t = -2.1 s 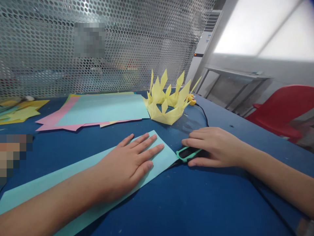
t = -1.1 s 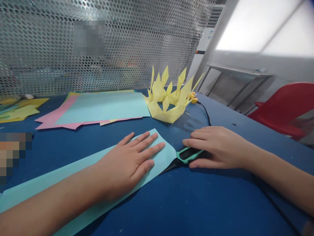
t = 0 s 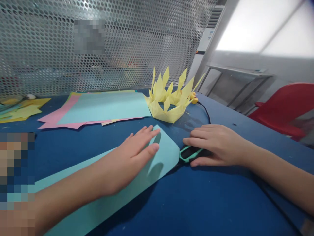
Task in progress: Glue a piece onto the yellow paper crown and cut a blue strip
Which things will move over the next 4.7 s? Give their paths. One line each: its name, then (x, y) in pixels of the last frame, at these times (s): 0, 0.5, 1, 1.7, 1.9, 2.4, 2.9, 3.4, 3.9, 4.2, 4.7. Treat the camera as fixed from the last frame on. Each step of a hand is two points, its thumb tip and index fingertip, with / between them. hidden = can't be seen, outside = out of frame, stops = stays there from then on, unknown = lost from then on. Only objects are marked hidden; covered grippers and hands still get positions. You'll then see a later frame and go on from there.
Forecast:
folded light blue paper strip: (110, 180) (116, 180) (122, 177) (132, 177) (133, 176) (133, 176) (133, 177) (133, 177) (132, 178) stops
green and black utility knife: (194, 152) (197, 147) (198, 140) (194, 150) (193, 150) (193, 150) (193, 150) (191, 152) (190, 156) (191, 156) (189, 157)
left hand: (160, 145)/(159, 131) (150, 200)/(157, 150) (158, 197)/(159, 144) (163, 172)/(165, 148) (163, 169)/(167, 147) (165, 173)/(168, 147) (165, 180)/(168, 147) (168, 192)/(167, 146) unknown
right hand: (191, 165)/(184, 146) (195, 160)/(188, 143) (197, 151)/(188, 136) (193, 164)/(181, 143) (192, 164)/(180, 142) (192, 162)/(180, 143) (192, 163)/(181, 144) (191, 165)/(181, 145) (190, 168)/(186, 151) (191, 169)/(187, 151) (189, 172)/(183, 152)

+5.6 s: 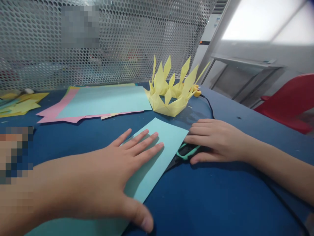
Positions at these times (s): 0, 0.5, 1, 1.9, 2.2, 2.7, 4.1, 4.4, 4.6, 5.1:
folded light blue paper strip: (128, 175) (137, 170) (139, 168) (136, 170) (135, 171) (135, 172) (135, 174) (136, 174) (136, 174) (133, 173)
green and black utility knife: (190, 149) (193, 140) (193, 143) (191, 146) (191, 148) (191, 151) (188, 156) stops
left hand: outside/(162, 145) (170, 206)/(162, 138) (170, 201)/(169, 142) (161, 195)/(169, 144) (158, 194)/(168, 143) (155, 179)/(167, 145) (152, 197)/(167, 144) (153, 198)/(168, 144) (153, 198)/(167, 144) (159, 220)/(169, 146)
right hand: (191, 164)/(184, 145) (193, 151)/(182, 133) (193, 155)/(179, 135) (192, 159)/(180, 138) (193, 161)/(179, 139) (193, 164)/(179, 141) (190, 170)/(176, 145) stops

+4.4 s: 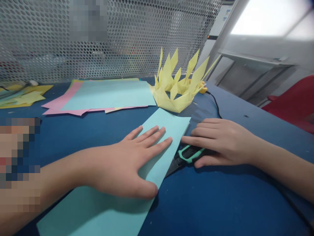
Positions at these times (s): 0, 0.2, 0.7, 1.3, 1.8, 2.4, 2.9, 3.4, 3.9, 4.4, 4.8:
folded light blue paper strip: (139, 167) (139, 166) (137, 165) (140, 159) (140, 158) (139, 158) (139, 158) (140, 158) (141, 158) (140, 158) (146, 151)
green and black utility knife: (193, 152) (193, 154) (193, 153) (193, 144) (192, 148) (193, 150) (193, 153) (192, 154) (191, 157) (191, 160) (192, 148)
left hand: (157, 190)/(172, 139) (156, 190)/(171, 139) (162, 211)/(174, 141) outside/(165, 140) outside/(164, 140) outside/(164, 140) outside/(164, 141) outside/(165, 142) outside/(165, 140) outside/(166, 141) (165, 221)/(170, 132)
right hand: (195, 167)/(182, 142) (194, 168)/(181, 143) (195, 167)/(180, 141) (193, 155)/(182, 135) (192, 162)/(178, 138) (195, 163)/(180, 139) (195, 166)/(179, 141) (195, 168)/(180, 143) (195, 173)/(178, 145) (196, 175)/(177, 147) (194, 160)/(180, 138)

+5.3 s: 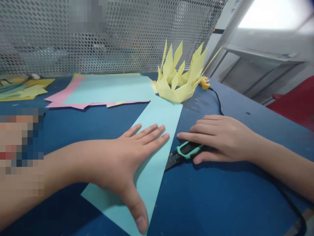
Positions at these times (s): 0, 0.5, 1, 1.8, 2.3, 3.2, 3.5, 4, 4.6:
green and black utility knife: (191, 149) (190, 151) (190, 154) (190, 161) (186, 161) (187, 166) (186, 168) (185, 171) (188, 170)
left hand: (154, 229)/(169, 133) (155, 230)/(170, 134) (153, 227)/(170, 133) (153, 229)/(170, 134) outside/(172, 135) outside/(171, 136) outside/(171, 137) outside/(170, 136) (141, 233)/(170, 136)
right hand: (194, 162)/(178, 138) (193, 165)/(178, 138) (194, 167)/(177, 141) (195, 177)/(176, 146) (192, 178)/(174, 147) (193, 184)/(174, 152) (192, 190)/(173, 154) (193, 191)/(173, 156) (196, 191)/(175, 157)

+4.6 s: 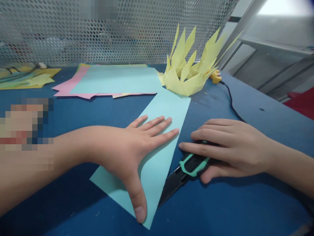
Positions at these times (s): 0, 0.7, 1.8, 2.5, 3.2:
green and black utility knife: (196, 163) (192, 175) (193, 175) (230, 119) (258, 76)
left hand: (148, 218)/(177, 128) (147, 220)/(178, 128) (147, 218)/(178, 129) (147, 225)/(179, 128) outside/(179, 128)
right hand: (204, 183)/(183, 149) (199, 197)/(177, 157) (204, 199)/(179, 159) unknown

